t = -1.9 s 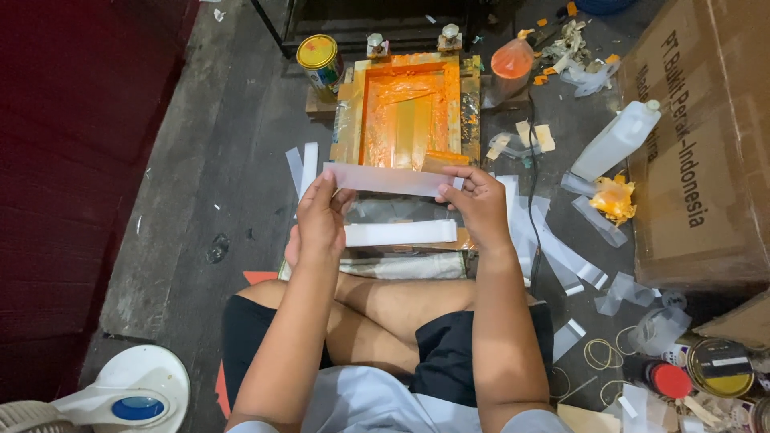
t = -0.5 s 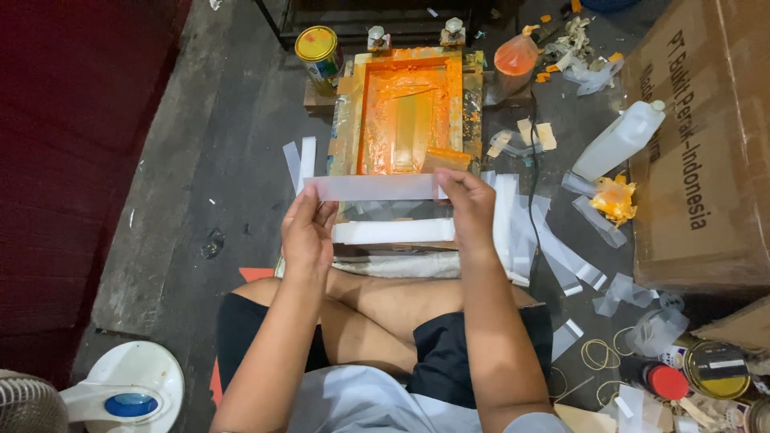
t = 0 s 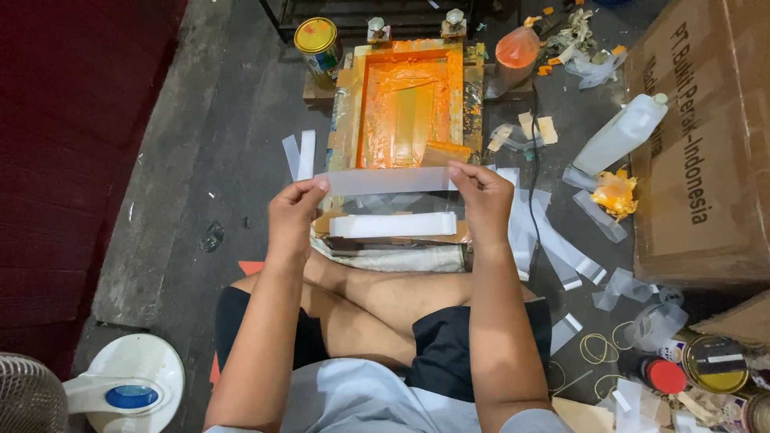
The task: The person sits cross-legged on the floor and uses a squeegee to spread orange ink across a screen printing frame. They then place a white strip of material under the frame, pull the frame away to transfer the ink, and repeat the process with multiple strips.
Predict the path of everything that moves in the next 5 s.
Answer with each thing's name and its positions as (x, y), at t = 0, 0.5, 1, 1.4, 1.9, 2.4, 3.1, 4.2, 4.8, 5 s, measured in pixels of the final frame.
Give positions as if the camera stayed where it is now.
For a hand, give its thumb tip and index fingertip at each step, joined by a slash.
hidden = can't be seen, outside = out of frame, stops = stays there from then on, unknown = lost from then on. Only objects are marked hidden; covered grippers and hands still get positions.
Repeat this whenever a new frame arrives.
translucent white plastic strip: (386, 180) (389, 176) (384, 180) (389, 175) (387, 182) (404, 173) (428, 174) (447, 176) (405, 171) (404, 172)
left hand: (326, 183)/(322, 183) (322, 181)/(326, 178) (324, 188)/(309, 164) (345, 180)/(349, 155) (398, 175)/(402, 159) (344, 165)/(351, 150) (347, 168)/(360, 152) (367, 178)/(370, 159) (329, 174)/(334, 160) (330, 176)/(336, 164)
right hand: (448, 167)/(451, 159) (454, 170)/(454, 166) (441, 182)/(457, 158) (450, 179)/(458, 170) (450, 179)/(458, 171) (466, 175)/(474, 166) (458, 178)/(447, 156) (440, 172)/(434, 137) (461, 160)/(448, 145) (456, 160)/(442, 168)

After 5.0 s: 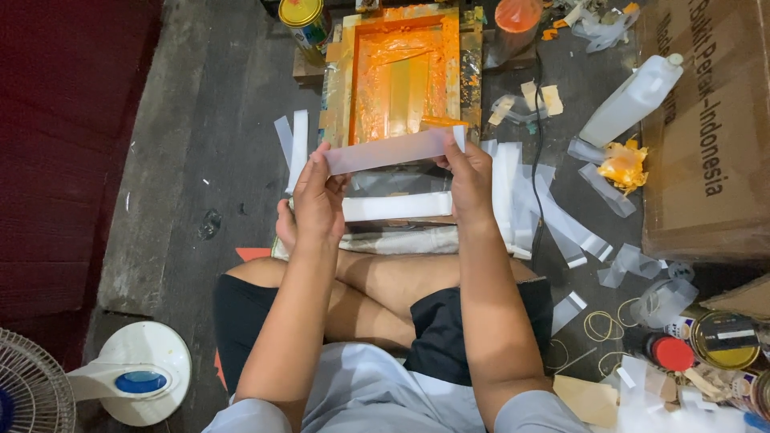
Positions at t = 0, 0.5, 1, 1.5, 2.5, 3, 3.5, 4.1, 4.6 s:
translucent white plastic strip: (393, 149) (374, 152) (339, 133) (329, 141) (263, 133) (256, 133) (338, 97) (335, 75) (337, 82)
wooden screen printing frame with orange ink: (401, 79) (401, 79) (401, 79) (401, 79) (388, 85) (376, 56) (366, 27) stops
small wooden squeegee: (443, 124) (443, 124) (443, 124) (443, 124) (395, 122) (366, 61) (356, 2) stops
left hand: (316, 156)/(323, 143) (306, 152)/(318, 136) (299, 130)/(329, 97) (317, 139)/(363, 141) (316, 151)/(343, 154) (312, 174)/(324, 166) (384, 151)/(378, 141) (392, 167)/(391, 144) (398, 177)/(395, 158)
right hand: (448, 134)/(434, 143) (429, 151)/(432, 144) (384, 179)/(385, 179) (400, 163)/(414, 136) (420, 151)/(418, 137) (413, 127)/(410, 93) (403, 66)/(413, 35) (404, 70)/(413, 38) (407, 75)/(412, 42)

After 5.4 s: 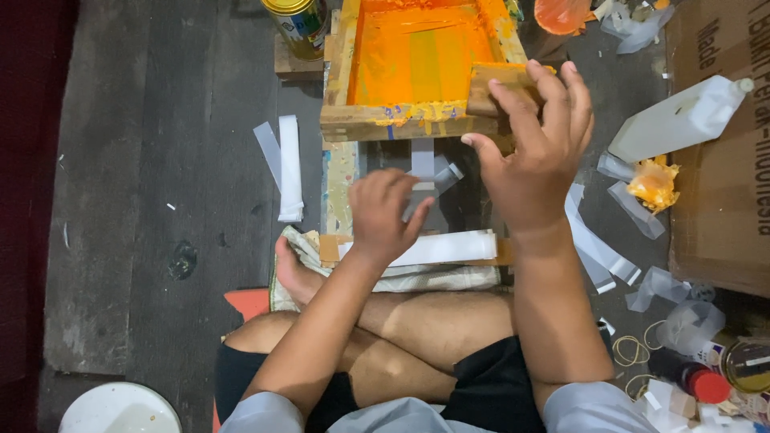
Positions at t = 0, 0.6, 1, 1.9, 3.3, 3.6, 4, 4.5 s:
wooden screen printing frame with orange ink: (423, 63) (423, 79) (426, 97) (422, 103) stops
small wooden squeegee: (509, 88) (490, 131) (470, 164) (441, 83) (430, 95) (432, 172) (427, 100) (426, 137)
left hand: (429, 202)/(414, 181) (378, 171)/(333, 129) (390, 198)/(345, 143) (388, 201)/(347, 148) stops
right hand: (471, 129)/(494, 91) (463, 172)/(479, 103) (461, 198)/(452, 137) (434, 85)/(423, 88) (425, 115)/(403, 83) (437, 187)/(417, 177) (422, 111)/(410, 105) (423, 161)/(402, 131)

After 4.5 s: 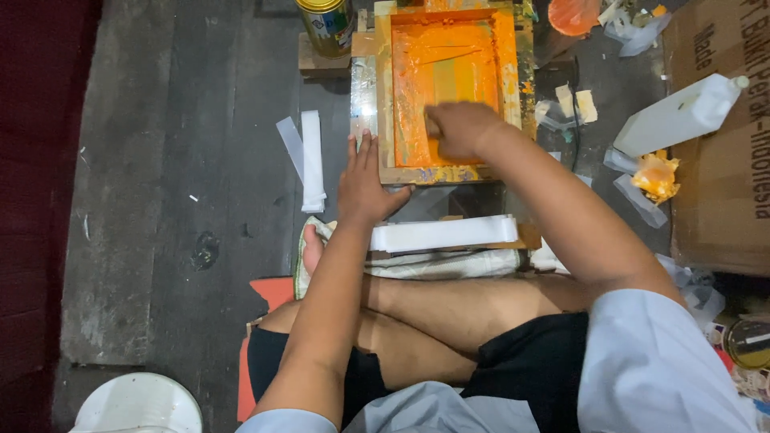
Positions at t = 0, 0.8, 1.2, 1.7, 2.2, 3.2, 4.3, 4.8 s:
translucent white plastic strip: hidden hidden hidden hidden hidden hidden (444, 149) (459, 192)
wooden screen printing frame with orange ink: (449, 93) (449, 93) (449, 93) (449, 93) (449, 93) (454, 85) (482, 65) (479, 74)
small wooden squeegee: (451, 124) (449, 85) (451, 159) (447, 89) (468, 159) (534, 154) (597, 105) (585, 121)
left hand: (411, 187)/(374, 136) (412, 187)/(374, 135) (410, 190)/(375, 138) (410, 189)/(375, 137) (412, 190)/(376, 138) (414, 181)/(375, 141) (426, 196)/(442, 176) (414, 220)/(421, 208)
right hand: (449, 146)/(428, 118) (436, 93)/(436, 85) (444, 167)/(444, 164) (440, 106)/(435, 89) (468, 168)/(455, 150) (502, 177)/(503, 132) (522, 124)/(570, 89) (517, 135)/(558, 96)

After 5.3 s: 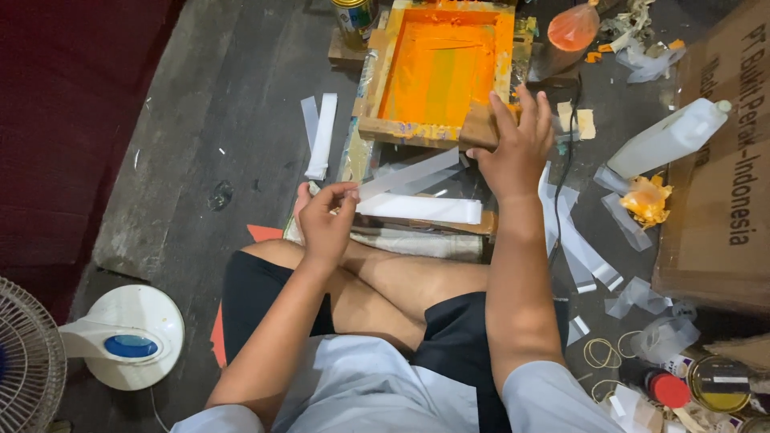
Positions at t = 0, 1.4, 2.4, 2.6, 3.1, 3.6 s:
translucent white plastic strip: (407, 176) (404, 150) (424, 168) (426, 176) (439, 169) (417, 188)
small wooden squeegee: (488, 125) (486, 145) (486, 145) hidden hidden hidden
left hand: (354, 195)/(356, 185) (382, 201)/(376, 194) (433, 153)/(445, 164) (435, 171)/(442, 178) (423, 215)/(428, 218) (401, 234)/(406, 243)
right hand: (473, 151)/(491, 99) (407, 145)/(407, 153) (438, 134)/(436, 131) (445, 128)/(442, 126) (471, 114)/(467, 118) (443, 133)/(440, 134)

